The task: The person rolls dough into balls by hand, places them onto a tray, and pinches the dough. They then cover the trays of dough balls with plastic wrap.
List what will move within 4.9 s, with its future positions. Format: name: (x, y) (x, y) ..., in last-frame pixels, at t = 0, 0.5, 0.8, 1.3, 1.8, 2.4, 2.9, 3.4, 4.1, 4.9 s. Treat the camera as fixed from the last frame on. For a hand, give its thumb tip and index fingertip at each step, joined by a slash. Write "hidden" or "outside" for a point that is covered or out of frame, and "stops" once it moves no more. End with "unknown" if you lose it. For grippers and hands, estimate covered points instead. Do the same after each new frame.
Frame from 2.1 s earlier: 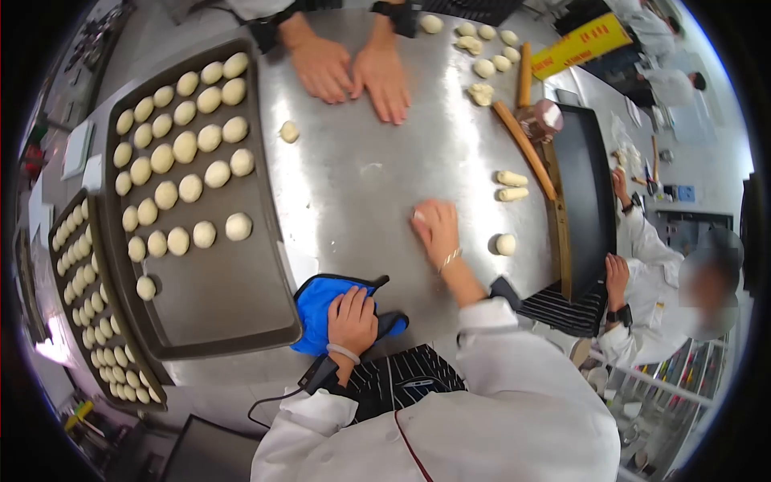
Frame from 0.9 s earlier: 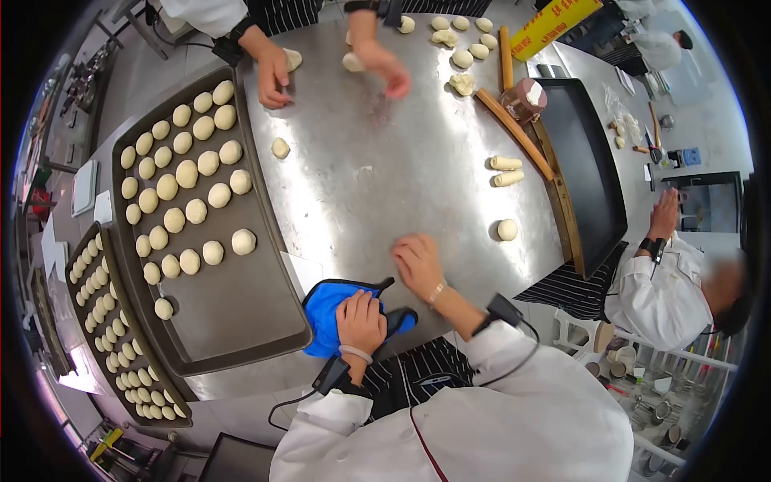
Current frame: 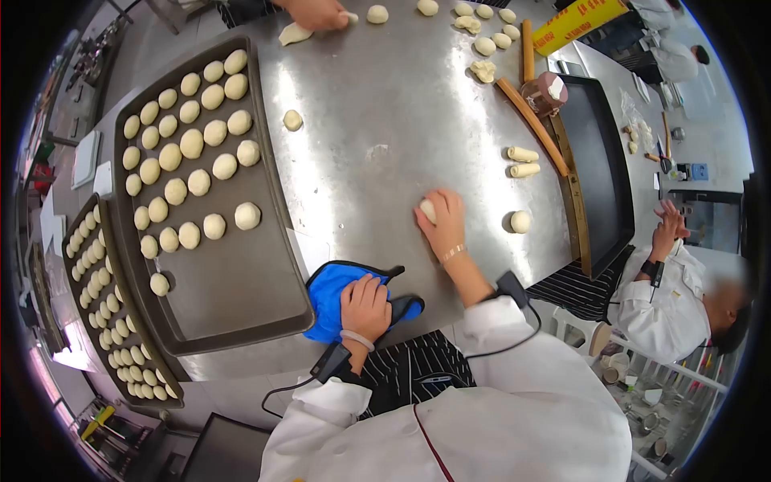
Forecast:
smooth round dough ball: (428, 211) (459, 267) (498, 343) (553, 380) (515, 374) (542, 425) (461, 409) (191, 289) (157, 288) (173, 272)
left hand: (385, 301)/(382, 289) (400, 303)/(397, 281) (515, 367)/(517, 323) (562, 407)/(575, 355) (532, 392)/(531, 356) (555, 454)/(566, 439) (477, 446)/(473, 417) (197, 296)/(183, 285) (190, 286)/(165, 264) (388, 330)/(394, 308)
right hand: (414, 215)/(422, 199) (454, 286)/(464, 250) (517, 368)/(532, 362) (569, 407)/(596, 401) (542, 398)/(545, 396) (563, 441)/(577, 437) (483, 414)/(492, 406) (293, 374)/(297, 370) (328, 320)/(333, 311) (437, 215)/(445, 207)

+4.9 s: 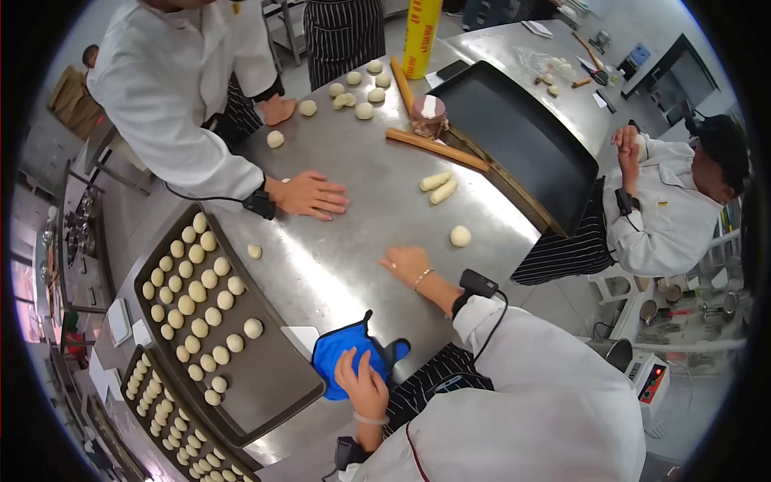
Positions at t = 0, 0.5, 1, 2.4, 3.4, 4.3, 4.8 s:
round dough ball: (460, 236) (460, 236) (460, 236) (229, 385) (234, 378) stops
left hand: (369, 370)/(363, 352) (363, 340)/(354, 328) (363, 341)/(357, 331) (364, 350)/(354, 337) (371, 315)/(396, 297) (427, 305)/(399, 276) (380, 314)/(394, 306)
right hand: (385, 269)/(389, 260) (370, 271)/(362, 257) (374, 276)/(378, 260) (237, 389)/(222, 385) (388, 328)/(388, 316) (414, 314)/(410, 305) (397, 333)/(388, 324)

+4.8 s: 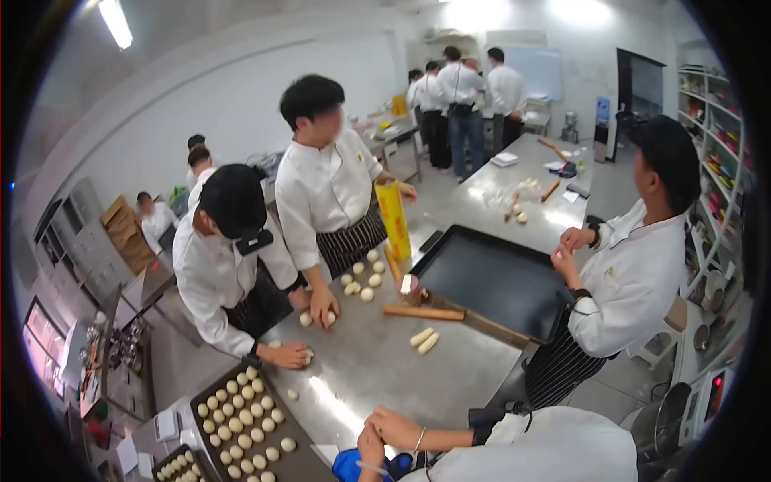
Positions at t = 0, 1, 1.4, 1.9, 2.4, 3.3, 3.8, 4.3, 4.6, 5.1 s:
small dough piece: hidden (337, 449) (335, 447) (383, 438) hidden hidden hidden (373, 402) (365, 401) (352, 397)
left hand: (366, 421)/(382, 420) (344, 442)/(355, 445) (350, 444)/(348, 442) (397, 446)/(397, 439) (358, 444)/(371, 432) (372, 444)/(361, 433) (375, 453)/(372, 446) stops
right hand: (377, 432)/(369, 425) (355, 456)/(347, 447) (372, 447)/(359, 446) (368, 444)/(363, 435) (368, 458)/(357, 441) (371, 412)/(368, 406) (366, 407)/(369, 400) (371, 406)/(373, 400) (358, 402)/(359, 395) (352, 404)/(347, 392)

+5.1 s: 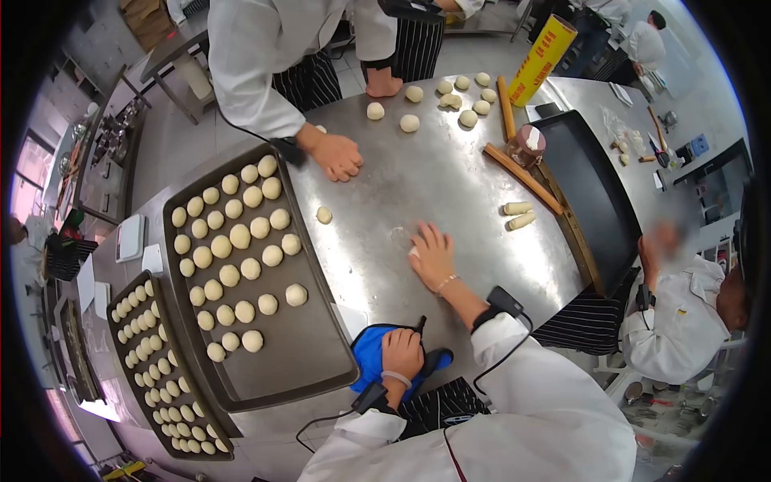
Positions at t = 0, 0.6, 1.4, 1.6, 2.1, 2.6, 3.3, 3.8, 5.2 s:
small dough piece: (414, 252) (456, 278) (507, 310) (497, 329) hidden hidden (512, 361) (490, 392) hidden
left hand: (418, 344)/(418, 337) (416, 342)/(417, 332) outside unknown
right hand: (410, 261)/(411, 242) (406, 299)/(400, 287) (513, 293)/(506, 298) (503, 311)/(499, 313) (527, 319)/(512, 337) (478, 372)/(482, 355) (517, 378)/(521, 360) (489, 402)/(491, 394) (508, 448)/(521, 416)

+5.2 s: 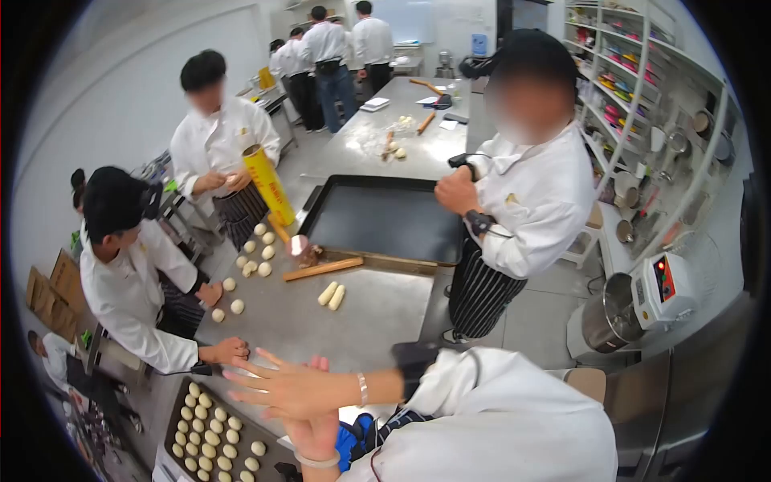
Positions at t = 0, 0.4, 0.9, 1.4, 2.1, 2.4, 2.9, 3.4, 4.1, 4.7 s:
small dough piece: hidden hidden hidden (286, 390) (268, 397) (270, 401) (266, 403) (267, 399) (274, 437) (282, 476)
left hand: (272, 399)/(298, 360) (236, 395)/(261, 352) (237, 391)/(260, 350) (251, 388)/(264, 364) (238, 406)/(260, 382) (245, 405)/(262, 383) (257, 404)/(262, 384) (267, 415)/(253, 393) (270, 457)/(250, 445) (280, 479)/(257, 470)
right hand: (294, 448)/(249, 424) (264, 439)/(223, 416) (271, 449)/(225, 430) (248, 346)/(240, 335) (276, 399)/(256, 389) (272, 406)/(253, 400) (273, 410)/(264, 405) (270, 397)/(258, 391) (272, 436)/(262, 431) outside/(261, 479)

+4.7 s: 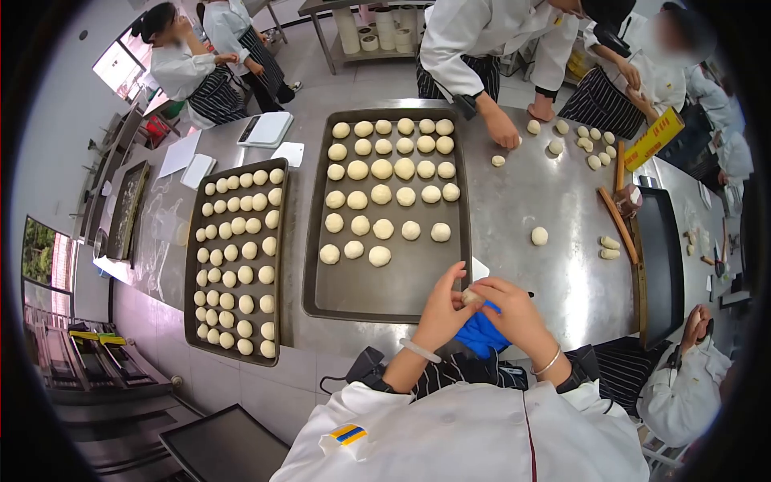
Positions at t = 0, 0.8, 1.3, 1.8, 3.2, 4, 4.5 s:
small dough piece: (471, 296) (442, 213) stops
round dough ball: (540, 236) (540, 236) (540, 236) (540, 236) (407, 260) stops
left hand: (478, 302)/(464, 265) (407, 285)/(405, 271) (425, 293)/(424, 280) (437, 293)/(443, 291) (389, 340)/(396, 335) (458, 302)/(460, 300) (507, 292)/(507, 294)
right hand: (483, 309)/(478, 285) (444, 210)/(442, 207) (456, 200)/(454, 198) (543, 234)/(547, 225) (410, 270)/(404, 252) (593, 182)/(595, 176) (591, 158)/(592, 155)

